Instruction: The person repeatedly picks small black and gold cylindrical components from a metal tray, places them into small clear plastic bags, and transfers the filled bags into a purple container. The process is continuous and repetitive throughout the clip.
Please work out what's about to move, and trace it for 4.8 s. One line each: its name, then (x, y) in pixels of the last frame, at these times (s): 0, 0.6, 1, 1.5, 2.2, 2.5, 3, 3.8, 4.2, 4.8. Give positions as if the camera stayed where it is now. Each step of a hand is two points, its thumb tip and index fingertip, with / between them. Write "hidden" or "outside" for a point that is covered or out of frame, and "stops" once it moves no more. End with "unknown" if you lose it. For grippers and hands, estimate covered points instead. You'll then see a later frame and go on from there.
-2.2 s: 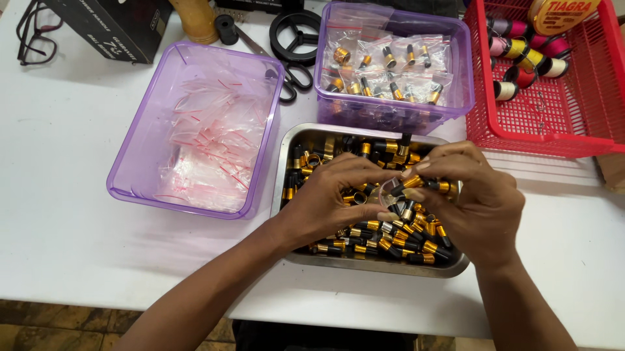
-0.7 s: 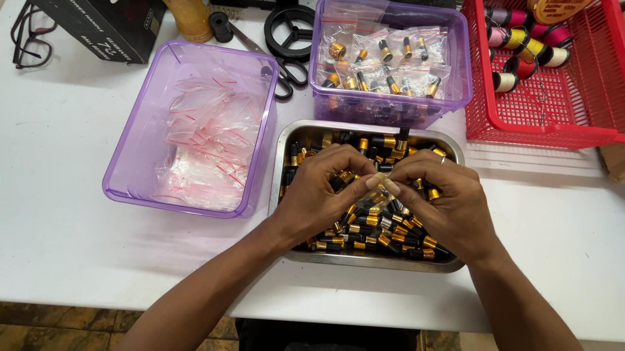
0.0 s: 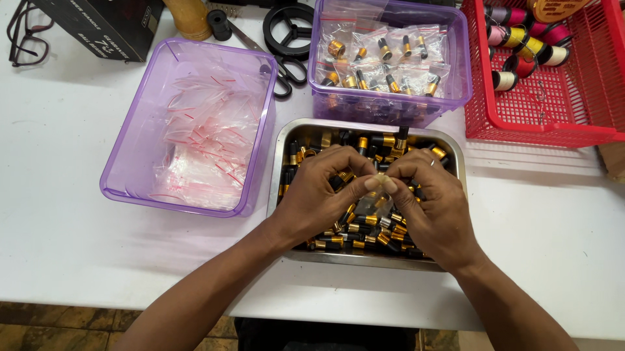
small clear zip bag: (376, 195) (381, 190) (379, 187) (376, 182) (375, 182) (375, 183) (373, 185) (374, 174) (367, 172) (390, 174)
black and gold cylindrical component: (378, 199) (381, 195) (380, 188) (377, 184) (376, 183) (374, 180) (374, 181) (373, 176) (371, 175) (390, 175)
left hand: (379, 180)/(371, 180) (381, 182)/(372, 180) (375, 173)/(363, 183) (376, 175)/(373, 171) (372, 164)/(375, 169) (365, 161)/(366, 166) (368, 162)/(367, 172) (365, 158)/(363, 154) (366, 163)/(366, 172) (372, 167)/(367, 176)
right hand: (385, 179)/(388, 186) (389, 179)/(394, 184) (393, 176)/(397, 186) (385, 181)/(389, 185) (389, 172)/(386, 174) (390, 171)/(387, 176) (387, 173)/(384, 180) (383, 180)/(386, 173) (370, 177)/(373, 183) (409, 162)/(412, 168)

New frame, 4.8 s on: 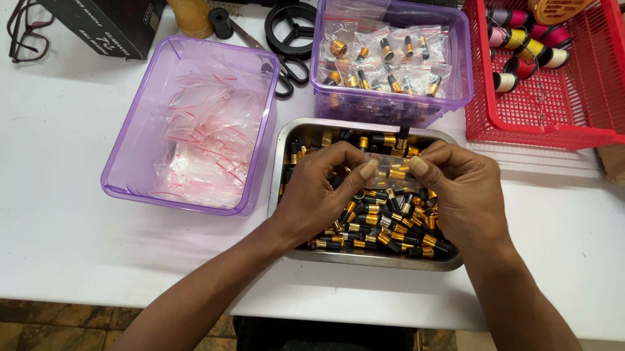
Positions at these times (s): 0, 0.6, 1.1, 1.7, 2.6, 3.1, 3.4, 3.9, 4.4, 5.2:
small clear zip bag: (393, 173) (395, 152) (405, 73) stops
black and gold cylindrical component: (393, 174) (403, 157) (404, 78) stops
small clear zip bag: hidden hidden hidden hidden hidden (219, 71) (283, 70) (416, 160) (393, 185) (377, 174)
left hand: (375, 166)/(369, 175) (349, 144)/(357, 172) (364, 158)/(363, 182) (344, 151)/(352, 161) (204, 89)/(191, 88) (212, 57)/(211, 61) (273, 90)/(259, 78) (416, 191)/(403, 123) (406, 206)/(399, 164) (395, 190)/(391, 160)
right hand: (411, 161)/(414, 168) (417, 159)/(417, 156) (422, 68)/(438, 64) (467, 93)/(454, 95) (443, 159)/(444, 160) (444, 160)/(443, 161) (432, 169)/(433, 167) (430, 172)/(430, 169) (428, 174)/(415, 163) (450, 164)/(447, 152)

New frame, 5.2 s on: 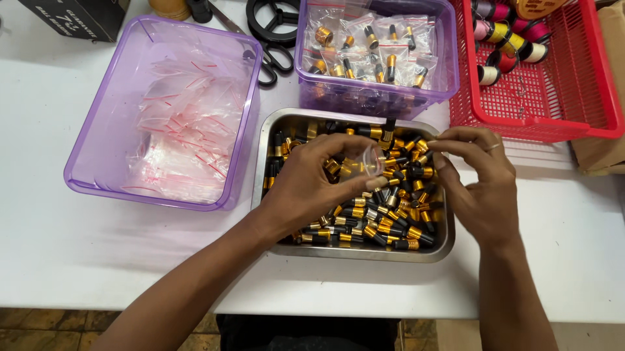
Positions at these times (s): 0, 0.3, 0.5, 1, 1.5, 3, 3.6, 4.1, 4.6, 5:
small clear zip bag: (363, 166) (345, 134) (346, 133) (348, 134) (361, 167) (383, 185) stops
black and gold cylindrical component: hidden hidden hidden hidden (409, 151) (383, 182) stops
left hand: (382, 182)/(377, 151) (357, 144)/(355, 115) (355, 143)/(357, 116) (357, 145)/(358, 118) (376, 190)/(382, 145) (371, 173)/(372, 171) (373, 174)/(373, 172) (378, 177)/(380, 170) (372, 172)/(378, 170) (372, 167)/(372, 168)
right hand: (435, 155)/(433, 143) (425, 161)/(426, 149) (409, 166)/(410, 152) (398, 160)/(381, 150) (412, 163)/(417, 143) (413, 171)/(404, 159) (398, 169)/(400, 175) (397, 169)/(394, 176) (390, 175)/(384, 181) (399, 172)/(396, 178)

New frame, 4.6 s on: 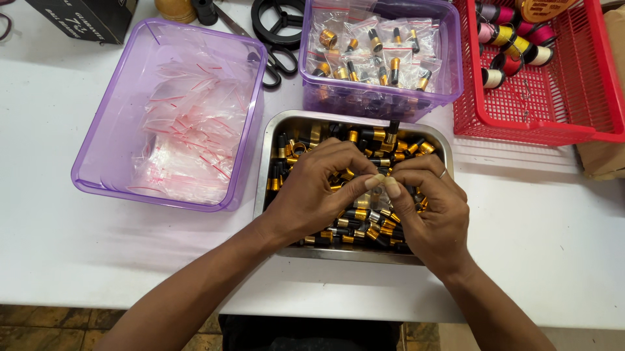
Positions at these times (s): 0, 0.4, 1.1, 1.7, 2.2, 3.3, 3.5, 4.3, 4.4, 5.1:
small clear zip bag: (381, 193) (384, 191) (381, 192) (378, 191) (384, 191) (382, 179) (380, 177) (377, 191) (380, 191) (381, 199)
left hand: (376, 175)/(382, 174) (376, 171)/(376, 172) (378, 176)/(381, 180) (376, 178)/(376, 180) (377, 176)/(376, 178) (377, 174)/(379, 172) (375, 170)/(377, 164) (379, 178)/(383, 180) (378, 177)/(382, 177) (384, 190)/(381, 177)
right hand: (394, 178)/(388, 185) (403, 176)/(399, 181) (394, 179)/(391, 181) (387, 183)/(385, 187) (400, 180)/(394, 173) (392, 187)/(389, 172) (379, 188)/(377, 183) (366, 206)/(361, 204) (369, 208)/(365, 207) (385, 205)/(379, 187)

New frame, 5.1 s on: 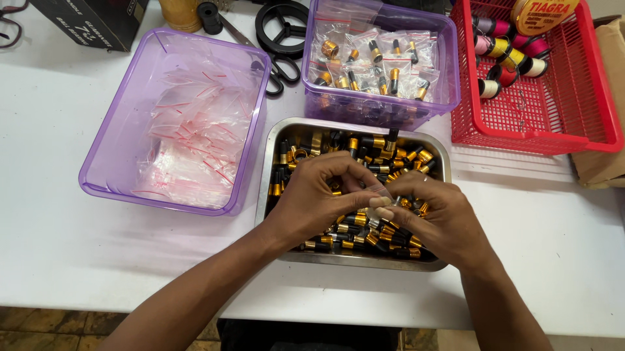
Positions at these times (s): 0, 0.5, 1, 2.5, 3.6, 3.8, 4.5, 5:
small clear zip bag: (381, 205) (378, 188) (378, 70) stops
black and gold cylindrical component: (383, 203) (383, 190) (378, 70) stops
small clear zip bag: hidden hidden hidden hidden (379, 168) (379, 183) (371, 184) (370, 185)
left hand: (384, 196)/(381, 184) (377, 179)/(373, 145) (376, 180)/(376, 184) (194, 55)/(184, 40) (388, 208)/(394, 138) (384, 198)/(388, 152) (382, 208)/(384, 155) (382, 215)/(385, 157)
right hand: (385, 211)/(379, 193) (382, 207)/(388, 159) (432, 88)/(444, 64) (393, 185)/(396, 181) (398, 180)/(397, 175) (383, 190)/(384, 189) (398, 190)/(388, 182) (389, 195)/(380, 194)

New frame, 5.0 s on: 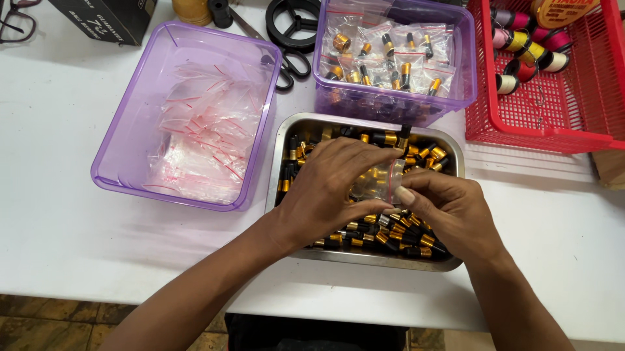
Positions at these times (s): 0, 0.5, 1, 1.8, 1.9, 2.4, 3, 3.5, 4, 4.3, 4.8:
small clear zip bag: (381, 182) (385, 192) (383, 197) (379, 203) (379, 204) (369, 202) (378, 226) (381, 174) (349, 141) (342, 139) (358, 150)
left hand: (393, 213)/(397, 153) (386, 213)/(402, 166) (388, 189)/(382, 182) (388, 179)/(385, 178) (389, 183)/(387, 181) (400, 219)/(400, 196) (402, 224)/(378, 210) (388, 193)/(387, 141) (357, 140)/(359, 112) (345, 132)/(348, 104) (373, 164)/(374, 122)
right hand: (400, 192)/(391, 191) (393, 195)/(393, 195) (389, 199)/(390, 196) (385, 226)/(376, 201) (375, 234)/(368, 200) (388, 218)/(376, 204) (395, 218)/(392, 206) (431, 193)/(418, 161) (372, 201)/(357, 190) (367, 203)/(367, 191) (405, 181)/(397, 182)

